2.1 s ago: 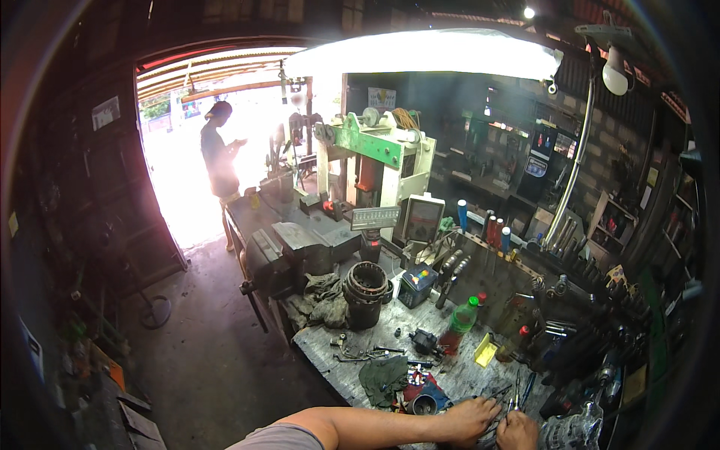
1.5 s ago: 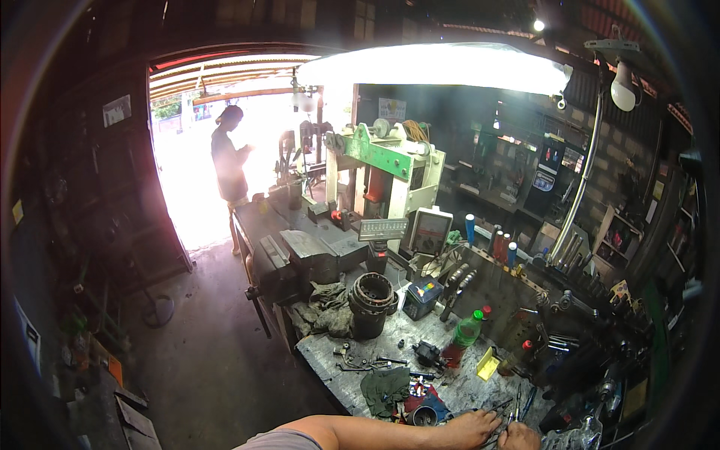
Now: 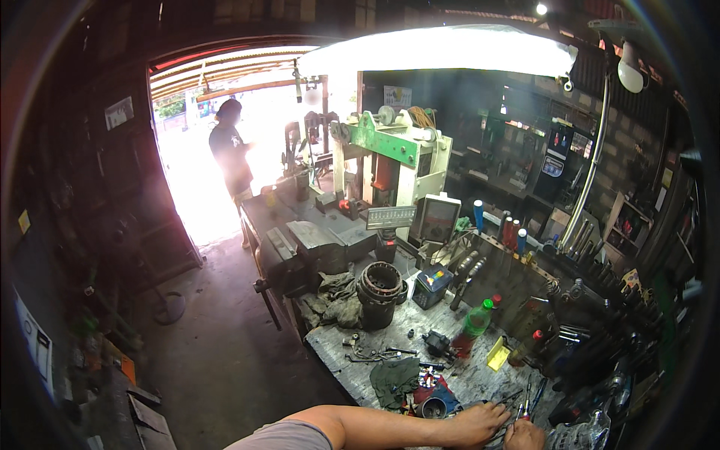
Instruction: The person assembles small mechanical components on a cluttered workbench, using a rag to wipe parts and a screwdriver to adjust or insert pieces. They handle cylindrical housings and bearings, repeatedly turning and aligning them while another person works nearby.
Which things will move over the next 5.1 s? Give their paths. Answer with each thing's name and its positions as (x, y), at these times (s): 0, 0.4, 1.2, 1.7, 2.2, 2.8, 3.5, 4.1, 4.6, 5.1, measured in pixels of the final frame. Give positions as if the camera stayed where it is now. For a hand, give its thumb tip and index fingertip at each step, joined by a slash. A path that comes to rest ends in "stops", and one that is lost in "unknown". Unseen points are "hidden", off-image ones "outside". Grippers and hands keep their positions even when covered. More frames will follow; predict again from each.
dirty grey-brown rag: (333, 299) (333, 299) (333, 299) (333, 299) (333, 299) (333, 299) (333, 299) (333, 299) (333, 296) (332, 272)
left hand: (480, 445)/(494, 428) (473, 447)/(499, 414) (458, 448)/(488, 406) (308, 434)/(295, 418) (303, 435)/(295, 429) (270, 440)/(268, 431) (204, 415)/(203, 414) (168, 358)/(168, 358) (185, 323)/(183, 325) (213, 288)/(212, 287)
right hand: (509, 429)/(513, 429) (533, 425)/(535, 430) (503, 437)/(506, 438) (518, 414)/(523, 410) (570, 415)/(573, 411) outside (231, 407)/(239, 391) (233, 344)/(253, 334) (330, 311)/(356, 299) (348, 285)/(354, 281)

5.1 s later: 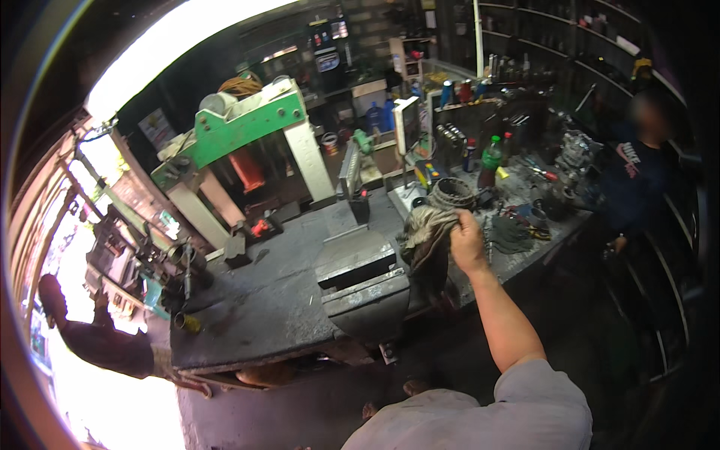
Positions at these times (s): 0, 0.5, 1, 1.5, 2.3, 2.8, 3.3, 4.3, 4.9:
dirty grey-brown rag: (428, 238) (367, 337) (278, 379) hidden hidden hidden hidden (327, 385) (477, 362)
long wooden stick: hidden hidden (413, 290) (425, 265) (426, 263) (431, 256) stops
left hand: (309, 446)/(303, 447) (356, 397)/(319, 344) (276, 369)/(279, 360) (283, 419)/(285, 413) (254, 381)/(255, 373) (185, 342)/(186, 332) (230, 387)/(230, 378) (328, 409)/(333, 399) (470, 362)/(462, 360)
right hand: (454, 224)/(450, 216) (402, 327)/(368, 310) (352, 378)/(351, 375) (443, 261)/(443, 259) (444, 299)/(444, 295) (450, 285)/(451, 282) (451, 280)/(453, 279) (391, 385)/(402, 376) (484, 374)/(453, 381)

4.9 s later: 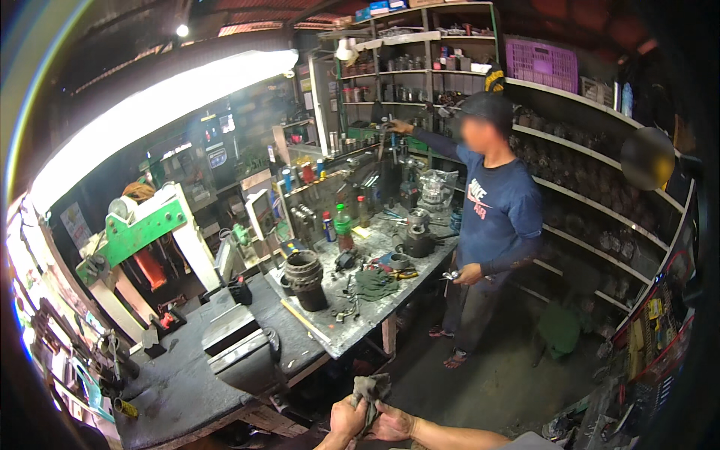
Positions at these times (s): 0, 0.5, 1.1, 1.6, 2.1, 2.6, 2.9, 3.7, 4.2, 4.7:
dirty grey-brown rag: (369, 396) (277, 333) (307, 354) stops
metal T-handle wrench: hidden hidden hidden (434, 212) (434, 212) (430, 225) (429, 232) hidden hidden hidden
left hand: (362, 398)/(357, 399) (299, 339)/(270, 332) (334, 309)/(323, 291) (390, 306)/(380, 294) (394, 307)/(384, 299) (367, 322)/(356, 322) (390, 318)/(380, 322) (414, 232)/(405, 222) (430, 228)/(419, 221) (426, 223)/(414, 213)
right hand: (374, 403)/(349, 416) (473, 369)/(460, 370) (434, 319)/(432, 317) (423, 269)/(414, 267) (433, 214)/(430, 216) (433, 228)/(434, 229) (432, 227)/(432, 228) (439, 193)/(442, 191) (422, 199)/(422, 198) (418, 204)/(415, 204)

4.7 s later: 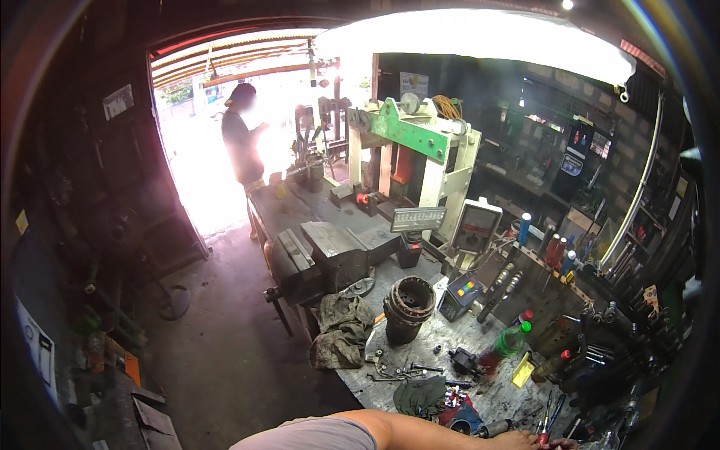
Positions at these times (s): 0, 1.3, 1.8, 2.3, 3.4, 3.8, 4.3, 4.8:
round aluminium motor end housing: hidden hidden hidden (528, 445) (522, 449) outside outside outside
metal T-handle wrench: hidden hidden hidden (546, 438) (540, 439) (538, 439) (535, 439) (529, 449)
left hand: outside/(539, 444) outside outside/(529, 446) (533, 449)/(525, 445) (531, 447)/(522, 443) (525, 449)/(520, 443) outside/(520, 445) (521, 448)/(517, 442)
right hand: (556, 446)/(556, 442) outside/(551, 444) outside/(559, 437) (544, 449)/(558, 448) (537, 447)/(551, 441) (542, 442)/(544, 441) (539, 449)/(541, 446) (532, 444)/(537, 445)

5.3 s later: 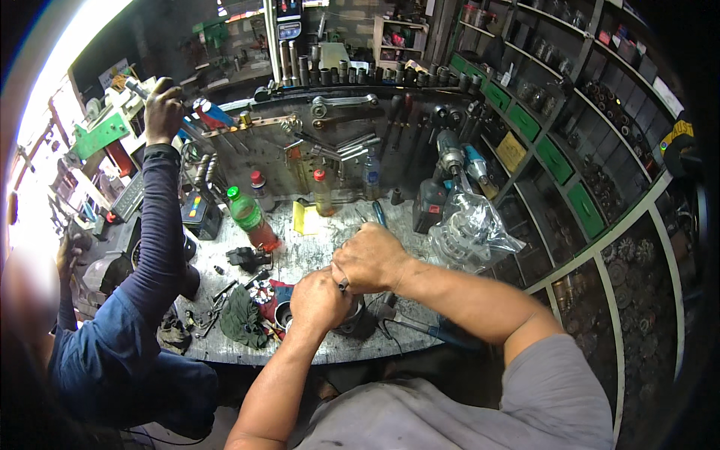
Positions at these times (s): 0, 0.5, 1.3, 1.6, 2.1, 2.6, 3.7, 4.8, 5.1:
blue-handled claw hammer: (416, 325) (416, 325) (400, 318) (434, 296) (424, 307) (440, 288) (360, 320) (398, 321) (412, 336)
round aluminium motor end housing: (343, 304) (324, 297) (329, 296) (332, 295) (325, 301) hidden (332, 290) (323, 300) (316, 302)
metal T-handle wrench: (342, 283) (399, 225) (405, 243) stops
left hand: (348, 287)/(338, 284) (298, 294)/(290, 281) (311, 316)/(314, 309) (314, 316)/(316, 310) (394, 332)/(396, 289) (399, 308)/(383, 272) (322, 298)/(325, 307) (304, 319)/(305, 316) (300, 321)/(296, 313)
right hand: (348, 277)/(355, 273) (389, 230)/(400, 213) (408, 321)/(409, 310) (424, 307)/(429, 295) (408, 319)/(400, 312) (478, 277)/(483, 266) (380, 324)/(387, 313) (407, 334)/(403, 314) (403, 309)/(400, 296)

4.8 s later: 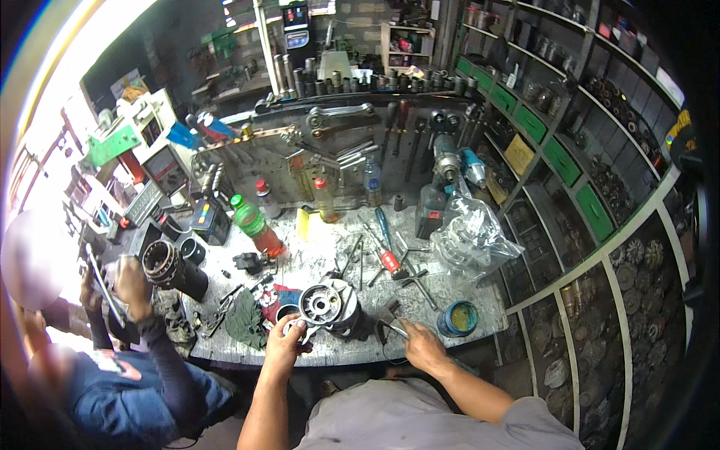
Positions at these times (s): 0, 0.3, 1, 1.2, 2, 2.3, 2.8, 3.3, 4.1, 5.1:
blue-handled claw hammer: (396, 326) (409, 341) (409, 341) (409, 341) (409, 341) (409, 341) (409, 341) (409, 341) (409, 341) hidden
round aluminium motor end housing: (324, 304) (316, 306) (327, 303) (333, 302) (343, 298) (341, 298) (337, 299) (347, 286) (349, 291) (268, 380)
black cylindrical motor casing: (351, 325) (351, 325) (351, 325) (351, 325) hidden hidden hidden hidden hidden (338, 313)
metal T-handle wrench: (406, 250) (406, 250) (404, 244) (396, 244) (356, 281) (357, 278) (353, 276) (356, 273) (348, 270) (419, 258)
left hand: (302, 321)/(304, 318) (299, 323)/(296, 315) (341, 332)/(301, 284) (345, 330)/(309, 282) (346, 326)/(313, 280) (343, 329)/(314, 279) (336, 332)/(315, 279) (346, 320)/(321, 269) (341, 327)/(317, 276) (284, 394)/(240, 375)
right hand: (407, 339)/(404, 319) (402, 314)/(399, 301) (408, 238)/(411, 210) (397, 245)/(401, 218) (369, 269)/(361, 271) (353, 247)/(362, 232) (371, 278)/(367, 280) (362, 277)/(368, 268) (348, 262)/(358, 258) (349, 314)/(354, 303)

